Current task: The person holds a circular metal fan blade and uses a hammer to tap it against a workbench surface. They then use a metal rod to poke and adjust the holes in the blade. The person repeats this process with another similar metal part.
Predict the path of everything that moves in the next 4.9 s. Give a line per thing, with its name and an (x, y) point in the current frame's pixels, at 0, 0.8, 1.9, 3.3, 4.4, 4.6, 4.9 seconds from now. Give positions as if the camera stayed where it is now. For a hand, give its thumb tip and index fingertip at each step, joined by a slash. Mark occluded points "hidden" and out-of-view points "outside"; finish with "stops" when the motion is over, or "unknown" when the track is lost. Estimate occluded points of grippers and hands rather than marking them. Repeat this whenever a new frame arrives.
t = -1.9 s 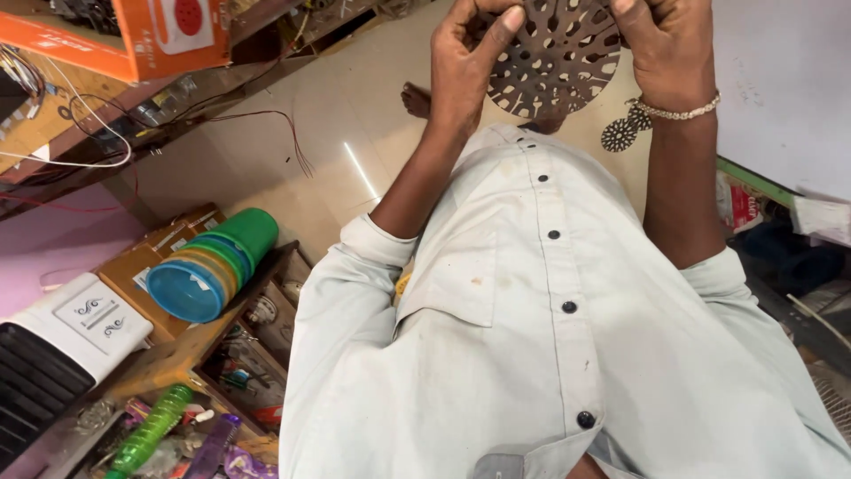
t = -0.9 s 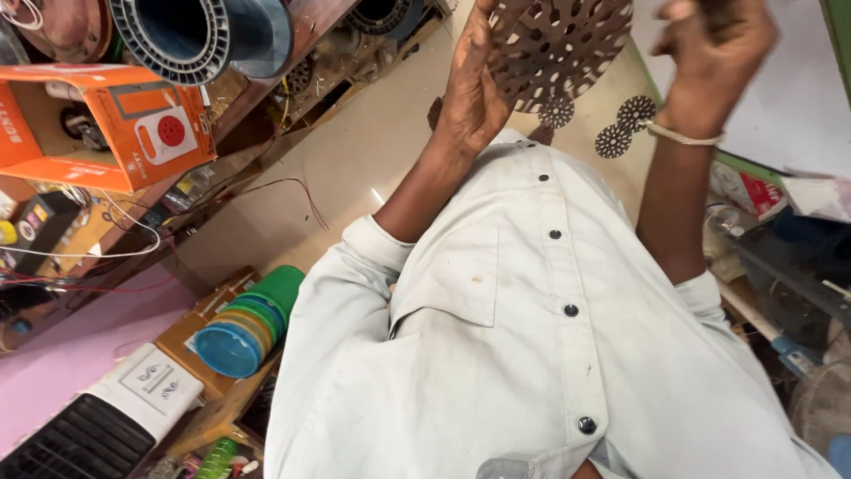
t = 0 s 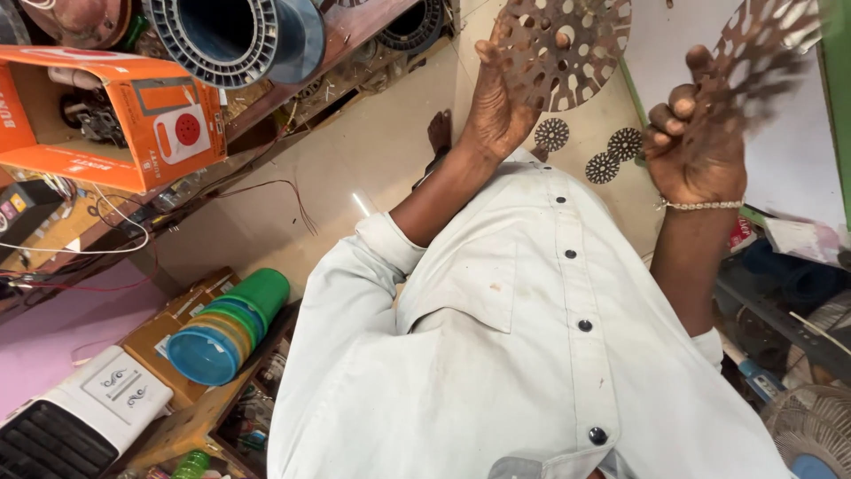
round slotted metal disc: (562, 40) (592, 60) (597, 55) (592, 54) (572, 65) (573, 60) (572, 48)
left hand: (481, 55)/(531, 4) (514, 67)/(544, 10) (508, 87)/(532, 4) (522, 81)/(536, 8) (503, 122)/(510, 11) (498, 111)/(503, 8) (490, 83)/(501, 6)
right hand: (703, 96)/(689, 56) (649, 58)/(680, 13) (642, 80)/(680, 19) (646, 52)/(658, 19) (614, 72)/(627, 11) (620, 58)/(633, 40) (620, 47)/(640, 25)

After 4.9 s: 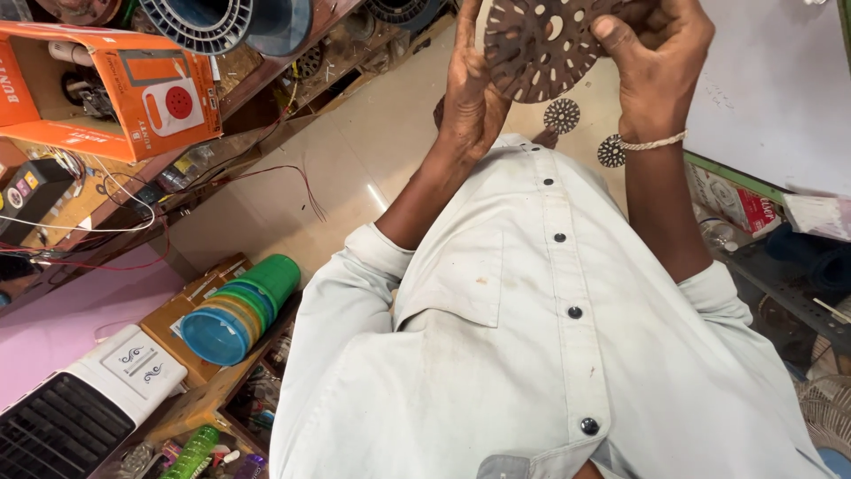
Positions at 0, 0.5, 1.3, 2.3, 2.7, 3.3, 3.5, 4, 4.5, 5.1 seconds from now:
round slotted metal disc: (552, 28) (539, 34) outside (598, 17) (586, 19) (601, 39) (604, 20) (542, 19) (548, 34) (531, 36)
left hand: (467, 70)/outside (475, 53)/outside outside (504, 13)/outside (480, 27)/(550, 7) (499, 33)/(567, 12) (478, 68)/outside (442, 35)/(510, 7) (430, 31)/(509, 8) (460, 52)/(493, 22)
right hand: (598, 22)/outside (614, 5)/outside (831, 20)/(812, 25) outside outside (662, 14)/(680, 8) (675, 3)/outside (598, 44)/outside (607, 30)/outside (588, 44)/outside

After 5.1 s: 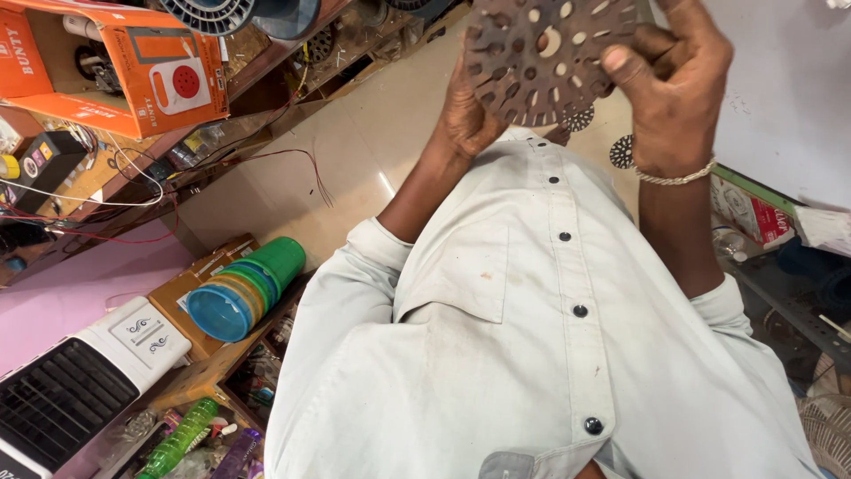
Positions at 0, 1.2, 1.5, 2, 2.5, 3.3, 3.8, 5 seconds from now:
round slotted metal disc: (549, 44) (550, 71) (562, 58) (556, 41) (536, 41) (550, 68) (548, 74) (552, 60)
left hand: (477, 55)/(512, 26) (557, 76)/outside (570, 53)/(591, 9) (560, 16)/outside (548, 36)/(560, 3) outside outside (535, 16)/outside
right hand: (606, 58)/outside (596, 57)/outside (635, 37)/outside (551, 162)/(583, 62) (773, 13)/outside (590, 65)/outside (592, 72)/outside (603, 63)/(603, 21)

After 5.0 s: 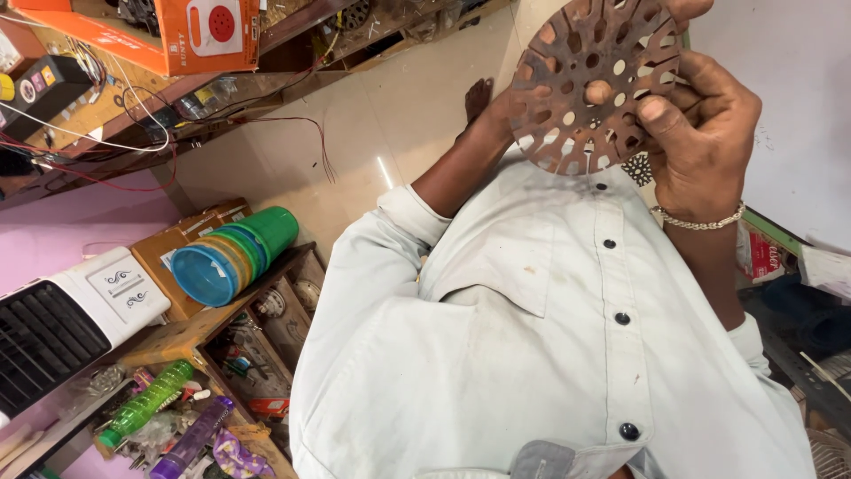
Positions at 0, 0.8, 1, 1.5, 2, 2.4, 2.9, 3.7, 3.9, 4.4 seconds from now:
round slotted metal disc: (596, 87) (597, 81) (572, 74) (619, 103) (643, 75) (635, 77) (652, 97) (663, 75) (665, 71) (671, 62)
left hand: (586, 42)/(659, 7) (583, 25)/outside (571, 7)/(654, 12) (595, 112)/(698, 38) (586, 51)/(597, 23) (597, 31)/(605, 18) (636, 57)/(655, 31) (625, 29)/(631, 9) (627, 27)/(632, 5) (633, 50)/(633, 17)
right hand: (650, 97)/(650, 57) (652, 106)/(646, 72) (695, 94)/(650, 66) (663, 95)/(666, 71) (689, 81)/(707, 54) (694, 79)/(696, 57) (738, 44)/(744, 32) (635, 81)/outside (629, 74)/(753, 2) (657, 71)/outside

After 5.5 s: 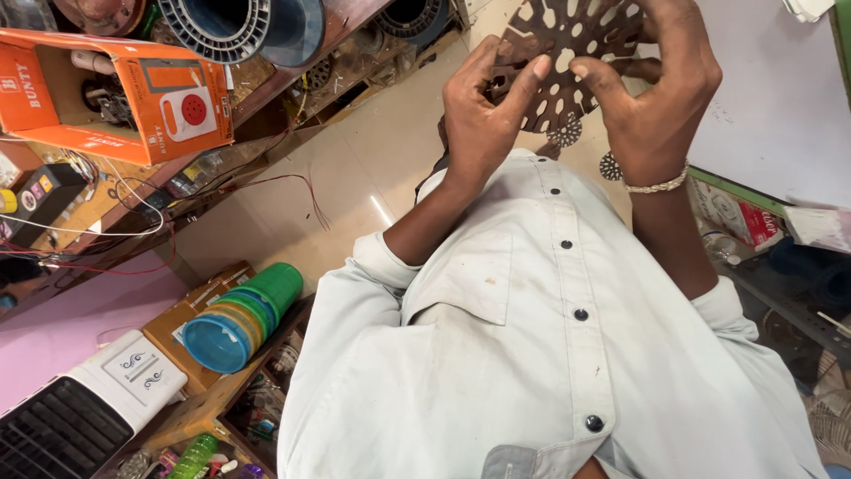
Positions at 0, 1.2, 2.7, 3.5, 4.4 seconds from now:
round slotted metal disc: (569, 56) (500, 88) (486, 106) (478, 105) (515, 112)
left hand: (546, 60)/(541, 45) (479, 96)/(476, 85) (474, 117)/(465, 111) (471, 118)/(460, 112) (503, 102)/(490, 101)
right hand: (566, 59)/outside (514, 112)/(536, 38) (503, 123)/(522, 62) (595, 122)/(587, 115) (648, 307)/(644, 309)

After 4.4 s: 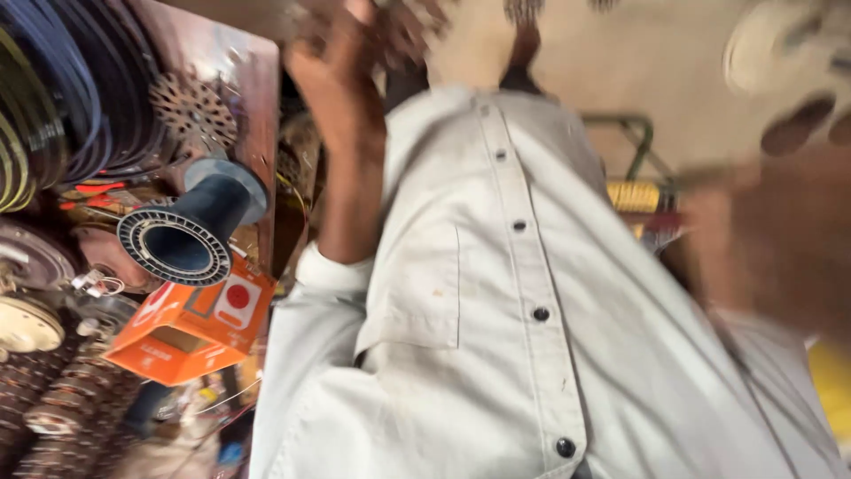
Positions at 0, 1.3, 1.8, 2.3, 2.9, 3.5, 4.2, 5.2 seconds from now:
round slotted metal disc: (379, 16) outside outside outside outside outside outside outside
left hand: (353, 18)/(344, 25) outside outside outside outside outside outside outside

